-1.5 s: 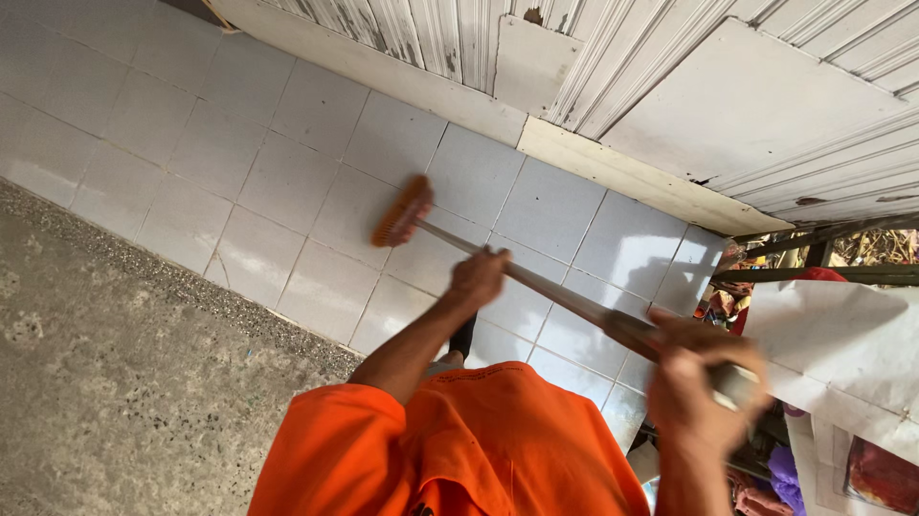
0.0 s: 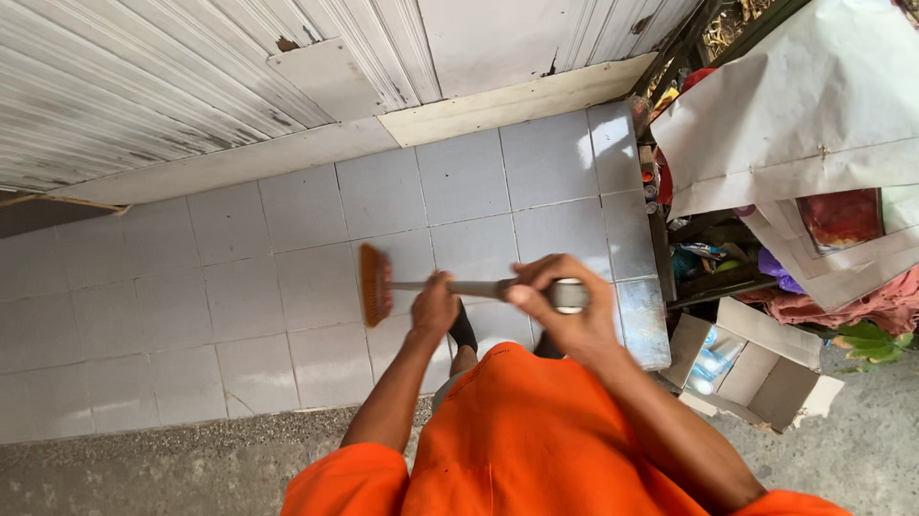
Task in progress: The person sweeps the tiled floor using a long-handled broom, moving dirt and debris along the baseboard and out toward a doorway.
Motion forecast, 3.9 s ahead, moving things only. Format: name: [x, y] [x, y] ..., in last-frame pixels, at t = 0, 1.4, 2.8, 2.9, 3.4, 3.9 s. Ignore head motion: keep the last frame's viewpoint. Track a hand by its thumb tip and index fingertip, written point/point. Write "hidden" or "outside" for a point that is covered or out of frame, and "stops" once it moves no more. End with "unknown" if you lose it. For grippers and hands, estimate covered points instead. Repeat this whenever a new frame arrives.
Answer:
long-handled broom with orange bristles: [462, 288] [648, 258] [674, 395] [670, 409] [688, 473] [724, 428]
left hand: [456, 285]/[452, 274] [600, 254]/[605, 252] [621, 370]/[622, 366] [618, 381]/[620, 377] [625, 422]/[630, 431] [654, 416]/[684, 404]
right hand: [512, 294]/[528, 292] [887, 316]/[909, 332] outside outside outside outside/[733, 487]

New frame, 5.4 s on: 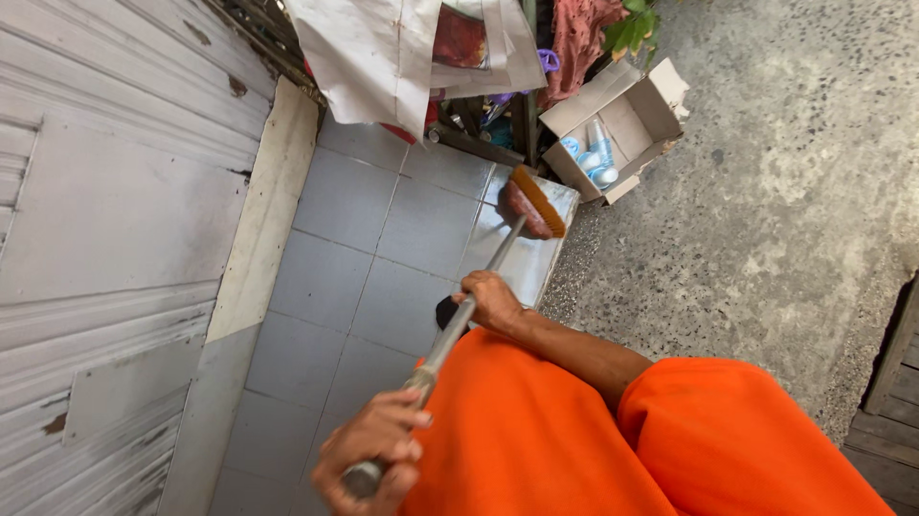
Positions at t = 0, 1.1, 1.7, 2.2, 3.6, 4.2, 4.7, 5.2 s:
long-handled broom with orange bristles: [462, 312] [353, 364] [399, 333] [323, 413] [286, 383] [275, 388] [243, 440] [250, 415]
left hand: [413, 456]/[406, 444] outside [303, 449]/[314, 452] outside outside outside outside outside
right hand: [457, 296]/[471, 296] [348, 378]/[363, 362] [420, 312]/[421, 306] [354, 388]/[352, 380] [317, 361]/[326, 353] [317, 354]/[322, 348] [291, 405]/[297, 396] [301, 373]/[303, 366]

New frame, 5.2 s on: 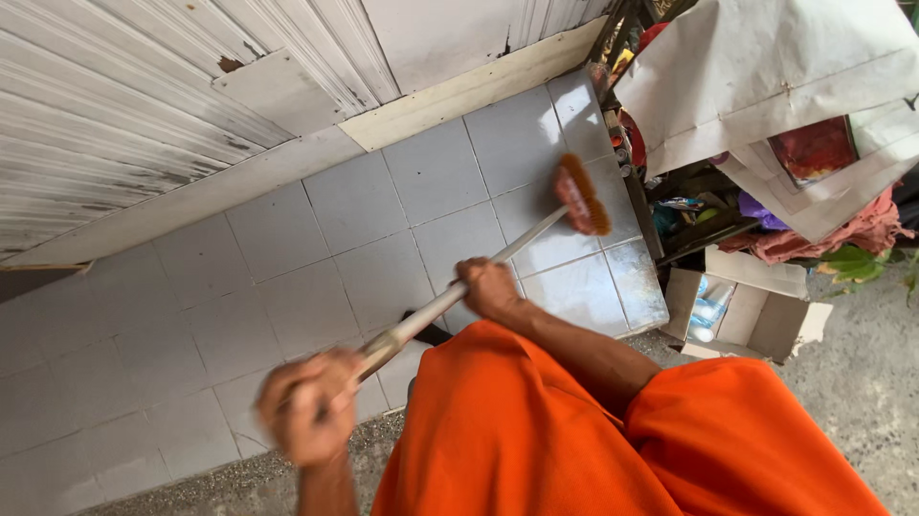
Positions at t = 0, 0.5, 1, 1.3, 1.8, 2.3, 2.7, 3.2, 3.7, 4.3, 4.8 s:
long-handled broom with orange bristles: [454, 292] [423, 281] [378, 269] [454, 224] [326, 238] [418, 184] [323, 222] [350, 210] [281, 239] [439, 158] [394, 210]
left hand: [302, 386]/[317, 367] [311, 350]/[326, 334] [236, 340]/[242, 327] [367, 261]/[382, 249] [67, 315]/[72, 282] [309, 217]/[318, 203] [140, 278]/[132, 253] [200, 253]/[204, 231] [51, 331]/[39, 300] [337, 189]/[345, 177] [271, 258]/[278, 243]
right hand: [456, 283]/[463, 280] [436, 271]/[443, 270] [397, 265]/[407, 264] [465, 221]/[470, 216] [351, 256]/[349, 249] [441, 189]/[440, 186] [358, 233]/[355, 229] [383, 217]/[382, 213] [326, 251]/[323, 243] [462, 169]/[463, 161] [423, 219]/[422, 213]

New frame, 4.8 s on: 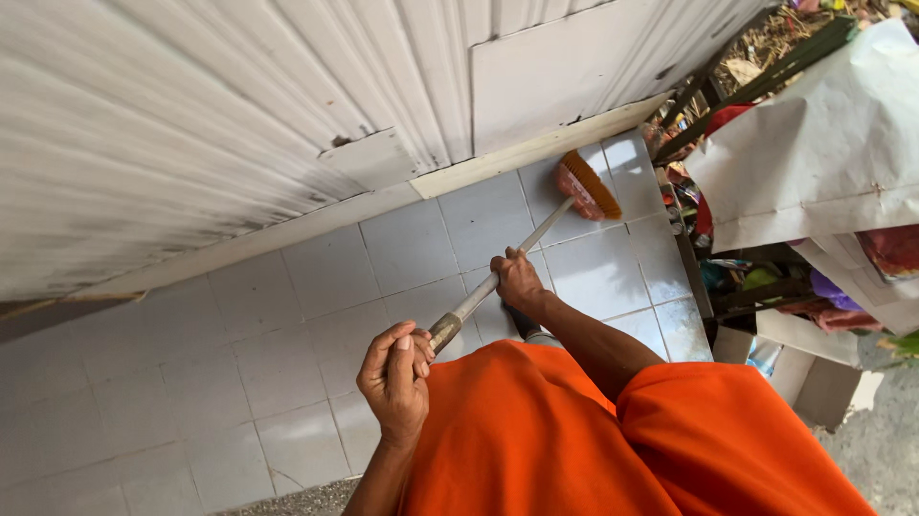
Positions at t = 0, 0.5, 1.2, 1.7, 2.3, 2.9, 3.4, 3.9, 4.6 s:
long-handled broom with orange bristles: [491, 281] [371, 350] [277, 411] [398, 347] [368, 375] [383, 353] [536, 293] [391, 335] [343, 365]
left hand: [403, 343]/[414, 330] [247, 457]/[254, 443] outside [287, 436]/[291, 419] outside/[129, 498] [209, 501]/[207, 462] [466, 327]/[480, 313] [241, 422]/[253, 397] [225, 460]/[231, 451]
right hand: [497, 279]/[497, 273] [399, 330]/[397, 322] [313, 384]/[316, 379] [409, 327]/[419, 323] [393, 357]/[391, 346] [388, 343]/[399, 336] [537, 281]/[544, 280] [397, 321]/[408, 322] [367, 341]/[374, 341]

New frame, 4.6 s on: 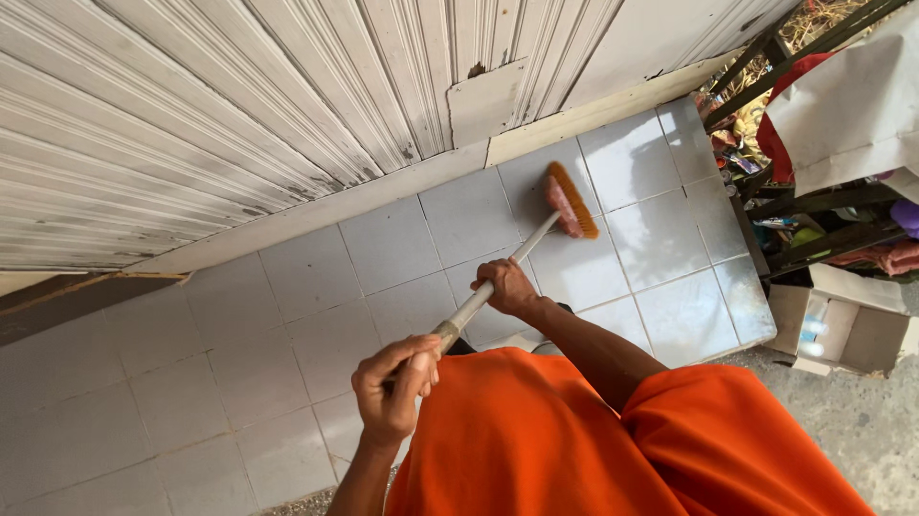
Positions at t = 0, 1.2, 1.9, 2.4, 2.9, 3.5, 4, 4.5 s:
long-handled broom with orange bristles: [484, 291] [466, 291] [519, 220] [453, 297] [534, 312] [616, 324] [613, 331] [554, 385]
left hand: [420, 357]/[434, 341] [353, 377]/[364, 343] [448, 244]/[462, 224] [324, 386]/[351, 358] [480, 358]/[503, 342] [572, 367]/[598, 361] [601, 392]/[624, 377] outside
right hand: [475, 287]/[483, 287] [446, 302]/[453, 299] [505, 229]/[507, 228] [429, 305]/[433, 302] [508, 304]/[514, 305] [581, 316]/[580, 311] [565, 318]/[571, 319] [489, 368]/[499, 370]

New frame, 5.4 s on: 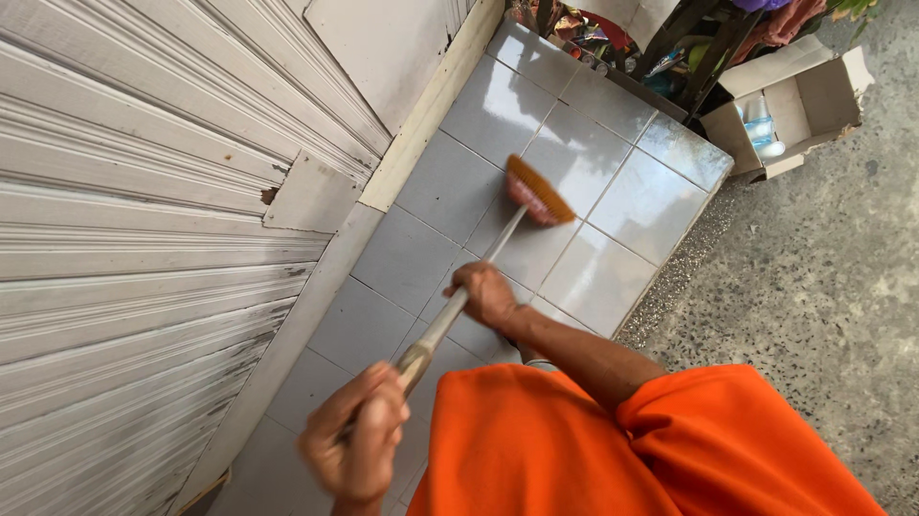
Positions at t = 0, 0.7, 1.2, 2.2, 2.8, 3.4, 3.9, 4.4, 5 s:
long-handled broom with orange bristles: [459, 297] [516, 272] [462, 318] [512, 272] [471, 330] [494, 315] [579, 277] [581, 319] [414, 406]
left hand: [376, 400]/[377, 365] [454, 341]/[463, 320] [382, 407]/[389, 379] [462, 339]/[472, 324] [396, 482]/[380, 497] [414, 409]/[419, 387] [532, 345]/[544, 332] [536, 375]/[549, 362] [328, 510]/[335, 490]
right hand: [449, 291]/[461, 290] [511, 262]/[515, 260] [452, 310]/[461, 308] [517, 259]/[520, 255] [456, 334]/[467, 325] [479, 308]/[490, 306] [570, 267]/[574, 261] [571, 309]/[575, 303] [418, 382]/[423, 379]

